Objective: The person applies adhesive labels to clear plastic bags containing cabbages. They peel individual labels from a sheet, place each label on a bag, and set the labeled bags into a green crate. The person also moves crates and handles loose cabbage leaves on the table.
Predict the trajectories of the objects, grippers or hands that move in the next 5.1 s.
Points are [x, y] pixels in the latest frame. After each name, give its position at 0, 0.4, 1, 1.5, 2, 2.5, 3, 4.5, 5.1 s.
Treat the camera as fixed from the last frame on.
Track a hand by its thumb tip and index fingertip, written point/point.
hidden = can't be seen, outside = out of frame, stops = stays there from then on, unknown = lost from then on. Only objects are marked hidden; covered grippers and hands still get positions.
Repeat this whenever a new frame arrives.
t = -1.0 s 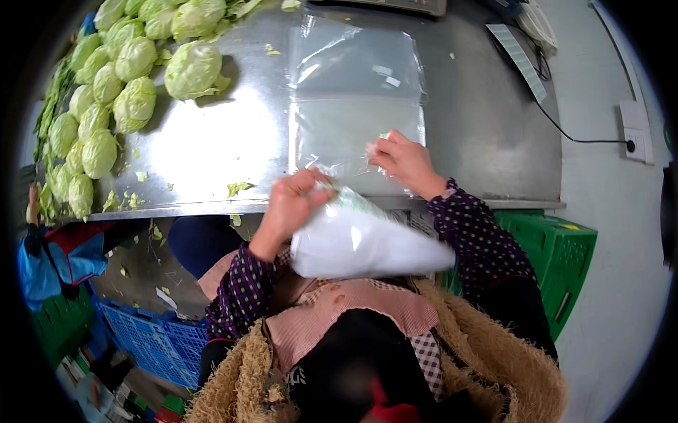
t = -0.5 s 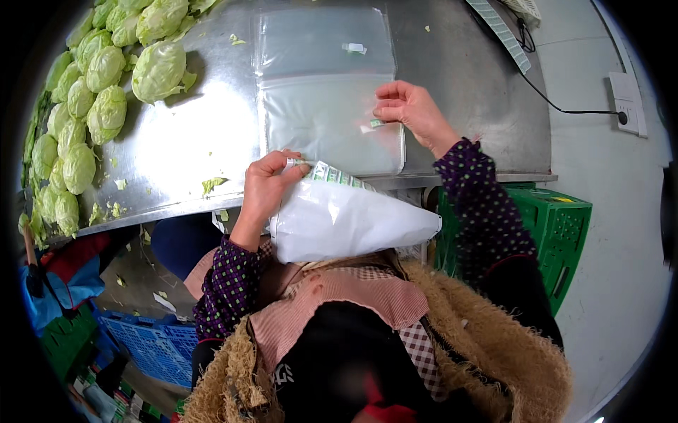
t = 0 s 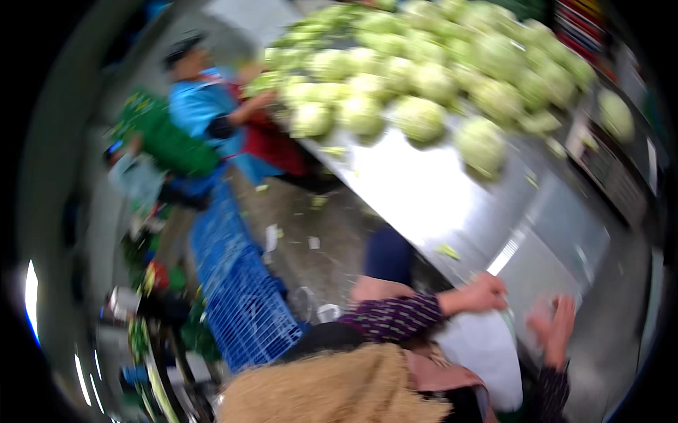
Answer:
white sheet of green labels: [482, 354] [482, 341] [478, 345] [484, 344] [485, 340] [492, 338] [493, 340] [504, 336] [507, 338]
left hand: [499, 305]/[500, 296] [507, 302]/[500, 293] [505, 322]/[512, 315] [507, 325]/[516, 318] [514, 316]/[521, 308] [513, 314]/[513, 307] [513, 324]/[513, 316] [510, 301]/[509, 298] [498, 298]/[500, 295]
right hand: [535, 318]/[549, 302] [533, 308]/[541, 300] [535, 302]/[540, 294] [531, 304]/[533, 298] [535, 302]/[535, 299] [543, 298]/[540, 303] [543, 293]/[543, 304] [565, 309]/[569, 301] [530, 357]/[535, 347]

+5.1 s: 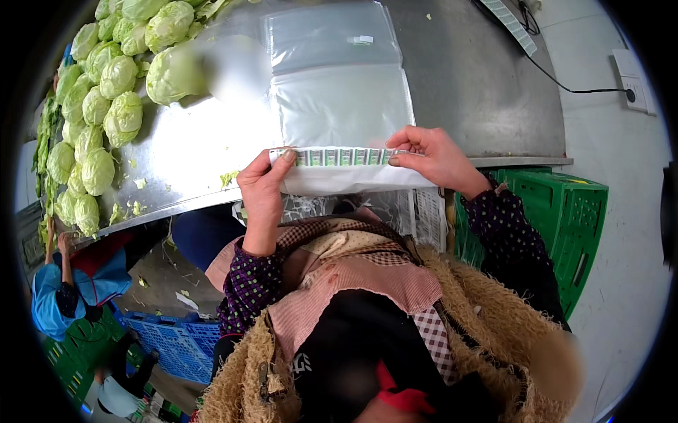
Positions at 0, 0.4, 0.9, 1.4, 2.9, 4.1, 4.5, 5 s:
white sheet of green labels: [344, 171] [326, 182] [321, 182] [333, 188] [333, 189] [340, 182] [329, 182] [356, 180]
small green and white label: hidden hidden [352, 158] [360, 108] hidden hidden hidden hidden
clear plastic bag: [342, 111] [342, 111] [342, 111] [342, 111] [328, 20] hidden hidden hidden
left hand: [289, 153]/[290, 149] [278, 153]/[271, 170] [289, 150]/[289, 158] [305, 153]/[303, 156] [317, 162]/[312, 163] [328, 160]/[315, 164] [327, 167]/[322, 168] [328, 152]/[326, 155]
right hand: [394, 161]/[389, 149] [368, 161]/[360, 139] [354, 163]/[355, 155] [358, 99]/[372, 97] [377, 12]/[384, 13] [366, 60]/[368, 49] [350, 123]/[355, 117] [350, 110]/[358, 115]

